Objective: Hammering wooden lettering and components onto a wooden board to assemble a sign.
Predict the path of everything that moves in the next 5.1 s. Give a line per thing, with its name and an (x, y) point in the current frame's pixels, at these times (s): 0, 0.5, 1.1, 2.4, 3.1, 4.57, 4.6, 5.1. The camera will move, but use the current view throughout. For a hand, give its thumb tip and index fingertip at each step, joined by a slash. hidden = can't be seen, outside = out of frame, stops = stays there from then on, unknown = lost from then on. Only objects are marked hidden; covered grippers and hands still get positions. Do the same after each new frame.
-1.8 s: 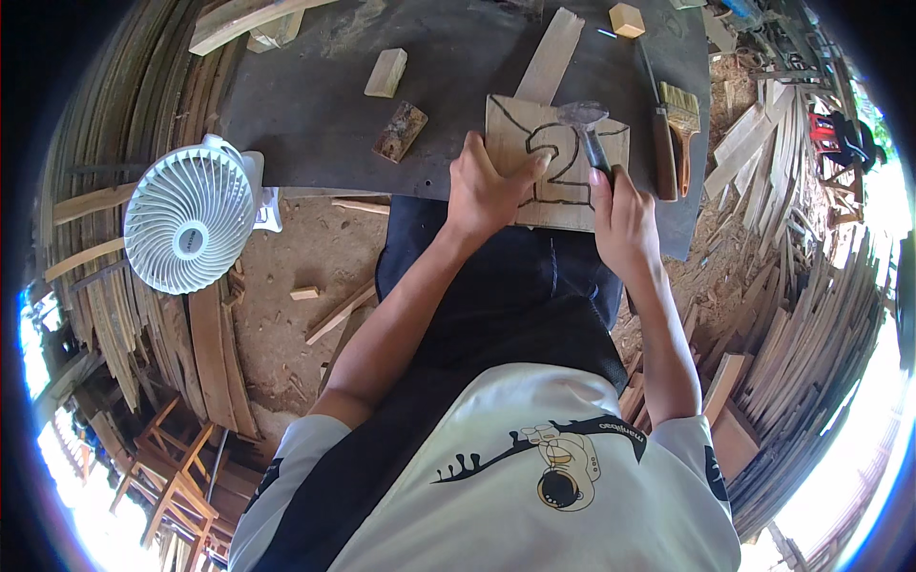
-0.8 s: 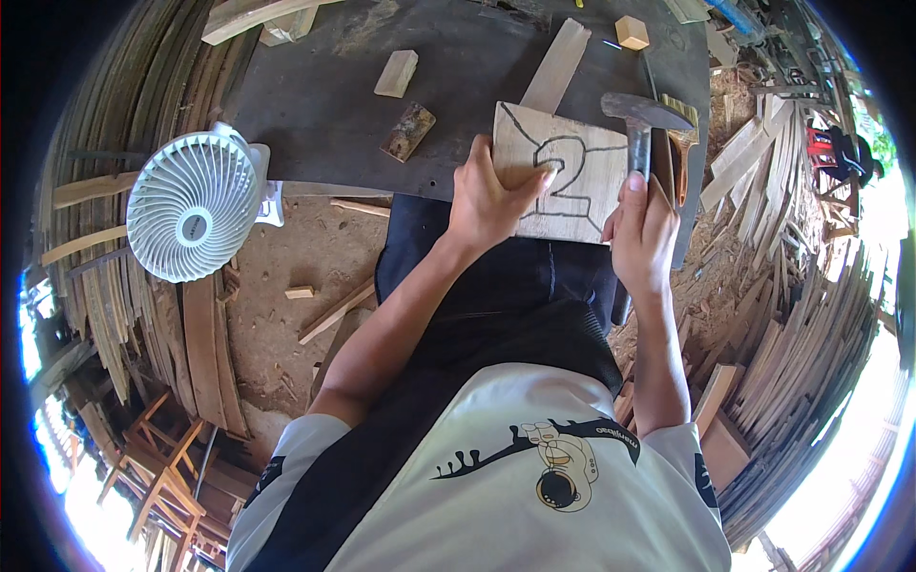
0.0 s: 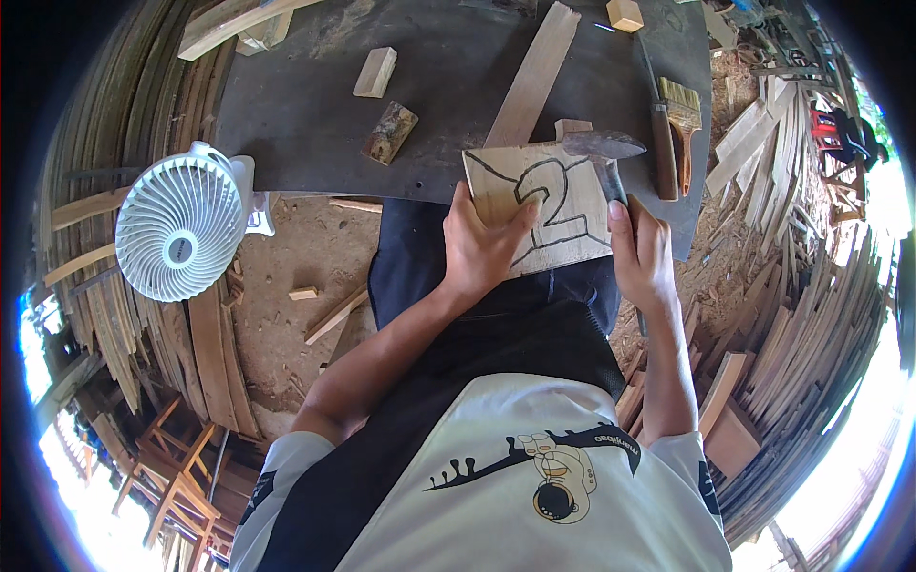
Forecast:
square wooden sign board with black lettering: (544, 207) (538, 202) (546, 197) (548, 207) (550, 199) (568, 239) (565, 243) (546, 239)
hammer with dark handle: (615, 193) (607, 211) (606, 195) (590, 205) (604, 198) (621, 92) (617, 92) (627, 90)
left hand: (535, 209)/(499, 188) (536, 198)/(509, 173) (538, 198)/(509, 175) (541, 196)/(510, 175) (543, 193)/(514, 168) (509, 259)/(488, 241) (507, 262)/(486, 244) (494, 262)/(462, 240)
right hand: (614, 204)/(620, 223) (600, 221)/(610, 229) (598, 208)/(608, 221) (589, 210)/(600, 224) (597, 211)/(610, 224) (607, 93)/(624, 106) (603, 90)/(620, 103) (635, 81)/(640, 84)

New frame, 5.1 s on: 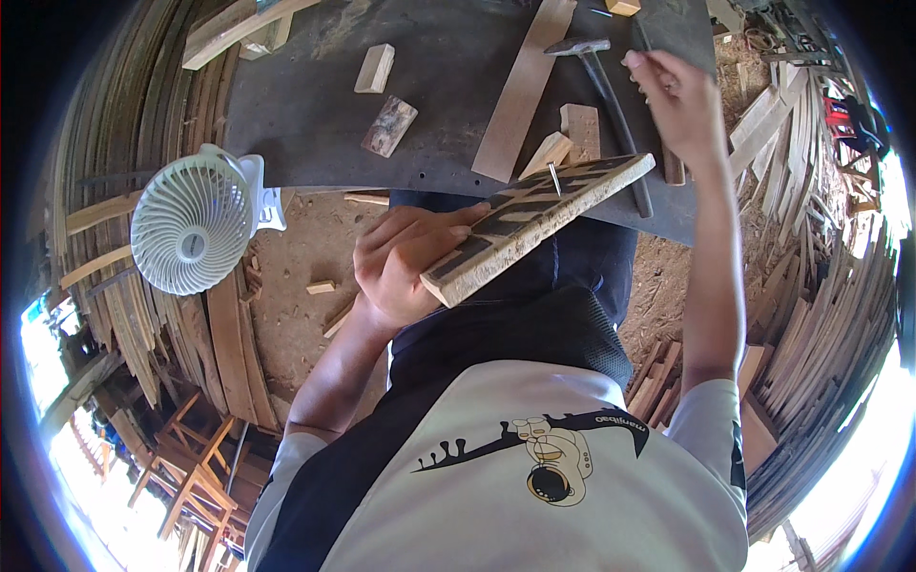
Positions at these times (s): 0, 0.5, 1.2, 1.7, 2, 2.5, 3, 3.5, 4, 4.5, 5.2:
square wooden sign board with black lettering: (538, 223) (511, 248) (672, 179) (727, 195) (728, 200) (674, 186) (609, 163) (622, 170) (622, 170) (592, 177) (593, 175)
dark weathered wood block: (389, 126) (389, 126) (420, 113) (435, 104) (435, 104) (435, 104) (435, 104) (435, 104) (435, 104) (435, 104) (446, 118)
small tan wood block: (547, 154) (547, 154) (547, 154) (547, 154) (547, 154) (544, 182) (561, 186) (433, 36) (422, 60) stops
left hand: (488, 248)/(452, 227) (484, 269)/(459, 242) (441, 133)/(412, 106) (454, 111)/(412, 85) (553, 177)/(536, 136) (532, 181)/(535, 189) (551, 196)/(549, 183) (428, 51)/(429, 25) (459, 116)/(436, 87) (450, 114)/(434, 83) (487, 129)/(434, 79)
right hand: (628, 62)/(636, 66) (557, 242)/(554, 202) (727, 219)/(727, 196) (756, 258)/(753, 238) (752, 263)/(755, 239) (705, 242)/(711, 218) (636, 235)/(651, 204) (662, 230)/(666, 199) (656, 237)/(657, 188) (646, 236)/(640, 178) (676, 209)/(649, 176)

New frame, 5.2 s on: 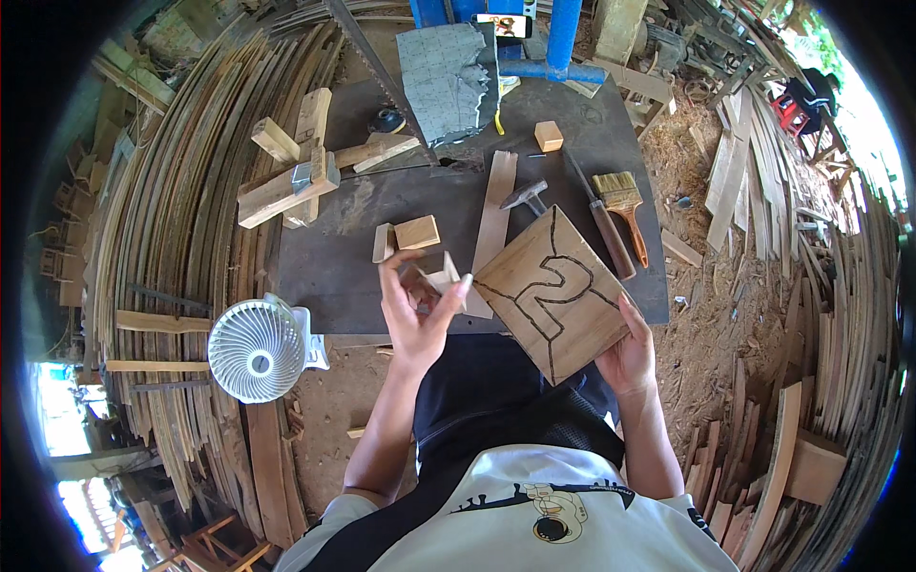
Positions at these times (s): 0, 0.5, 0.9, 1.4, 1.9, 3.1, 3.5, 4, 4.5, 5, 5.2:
square wooden sign board with black lettering: (554, 295) (556, 269) (562, 253) (550, 254) (544, 251) (534, 254) (528, 253) (530, 262) (528, 261) (539, 254) (543, 248)
dark weathered wood block: (434, 277) (499, 291) (510, 271) (510, 272) (503, 271) (495, 272) (489, 274) (487, 281) (486, 280) (497, 271) (501, 267)
left hand: (460, 281)/(421, 251) (524, 306)/(498, 268) (537, 290)/(509, 245) (537, 288)/(508, 245) (531, 285)/(504, 245) (525, 286)/(494, 247) (521, 287)/(486, 250) (521, 289)/(487, 255) (517, 291)/(483, 255) (527, 283)/(496, 247) (531, 280)/(498, 244)
right hand: (625, 297)/(599, 280) (605, 289)/(591, 265) (580, 289)/(581, 242) (564, 293)/(567, 250) (562, 301)/(564, 249) (559, 302)/(552, 253) (553, 300)/(544, 252) (552, 309)/(545, 255) (550, 309)/(542, 255) (563, 301)/(553, 250) (567, 297)/(560, 245)

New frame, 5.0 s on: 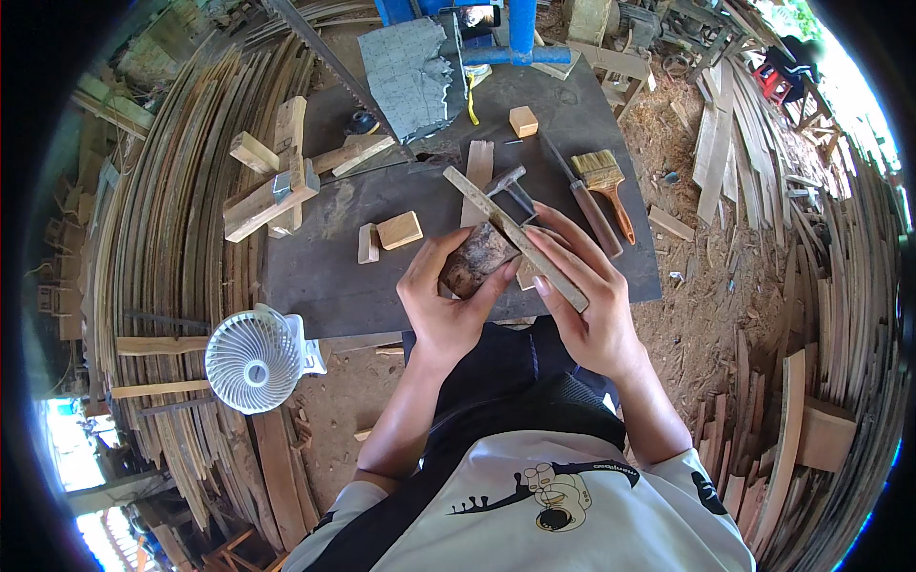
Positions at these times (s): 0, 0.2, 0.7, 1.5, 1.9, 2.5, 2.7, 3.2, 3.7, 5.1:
dark weathered wood block: (477, 259) (481, 254) (480, 256) (478, 264) (479, 267) (480, 271) (480, 274) (486, 276) (486, 268) (481, 241)
right hand: (545, 283)/(529, 232) (549, 278)/(536, 227) (550, 282)/(533, 229) (541, 289)/(526, 233) (543, 289)/(528, 233) (543, 295)/(524, 244) (545, 299)/(519, 246) (544, 298)/(519, 251) (546, 287)/(514, 240) (534, 239)/(513, 208)

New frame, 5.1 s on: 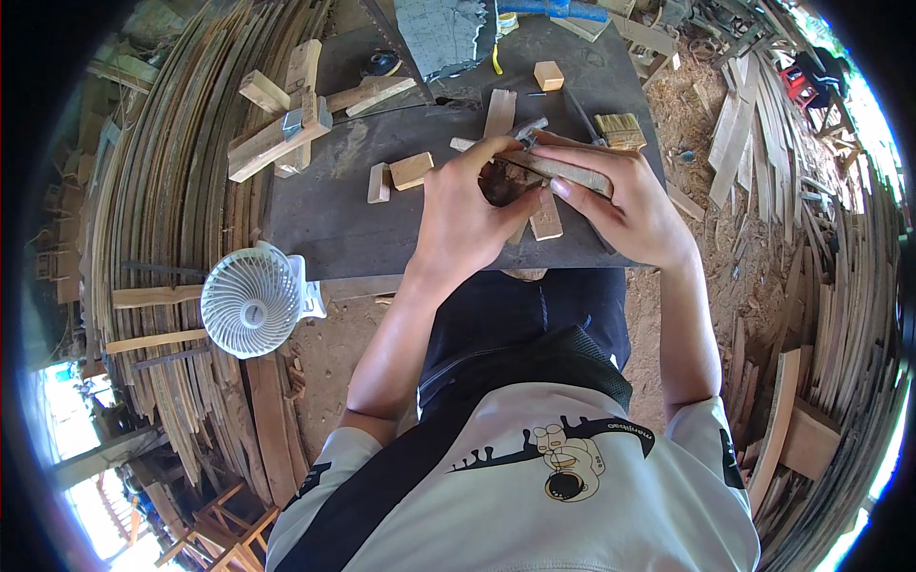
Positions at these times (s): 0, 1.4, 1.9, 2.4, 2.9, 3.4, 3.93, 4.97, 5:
square wooden sign board with black lettering: (535, 163) (527, 169) (523, 150) (575, 170) (563, 185) (559, 192) (510, 199) stops
dark weathered wood block: (504, 182) (483, 183) (487, 169) hidden hidden hidden (472, 209) (465, 243) (465, 244)
left hand: (543, 193)/(520, 148) (526, 189)/(501, 160) (531, 181)/(510, 162) (530, 147)/(521, 147) (533, 144)/(531, 151) (547, 149)/(540, 157) (508, 222)/(485, 197) (484, 233)/(472, 210) (484, 233)/(473, 210)
right hand: (561, 182)/(542, 150) (545, 183)/(512, 154) (537, 161)/(512, 144) (534, 115)/(526, 106) (535, 109)/(529, 117) (548, 116)/(530, 129) (520, 222)/(498, 191) (552, 209)/(557, 192) (553, 210)/(557, 193)

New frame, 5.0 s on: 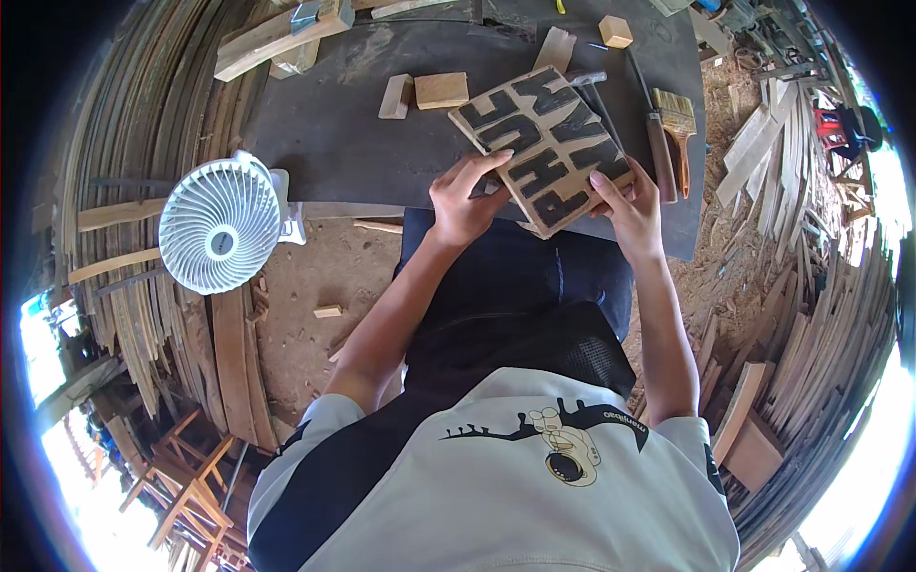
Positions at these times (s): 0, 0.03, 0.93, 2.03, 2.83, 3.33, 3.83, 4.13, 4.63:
hammer with dark handle: (600, 107) (600, 107) (600, 107) (600, 107) (609, 135) (660, 106) (591, 181) (570, 196) (590, 203)
left hand: (510, 178)/(507, 151) (510, 178)/(508, 151) (504, 190)/(506, 163) (514, 190)/(504, 154) (515, 186)/(505, 152) (534, 187)/(518, 154) stops
right hand: (595, 173)/(599, 155) (596, 174)/(599, 156) (590, 173)/(592, 152) (579, 173)/(588, 150) (598, 124)/(616, 124) (652, 93)/(656, 105) (598, 200)/(615, 199) (579, 207)/(598, 203) (588, 209)/(603, 211)

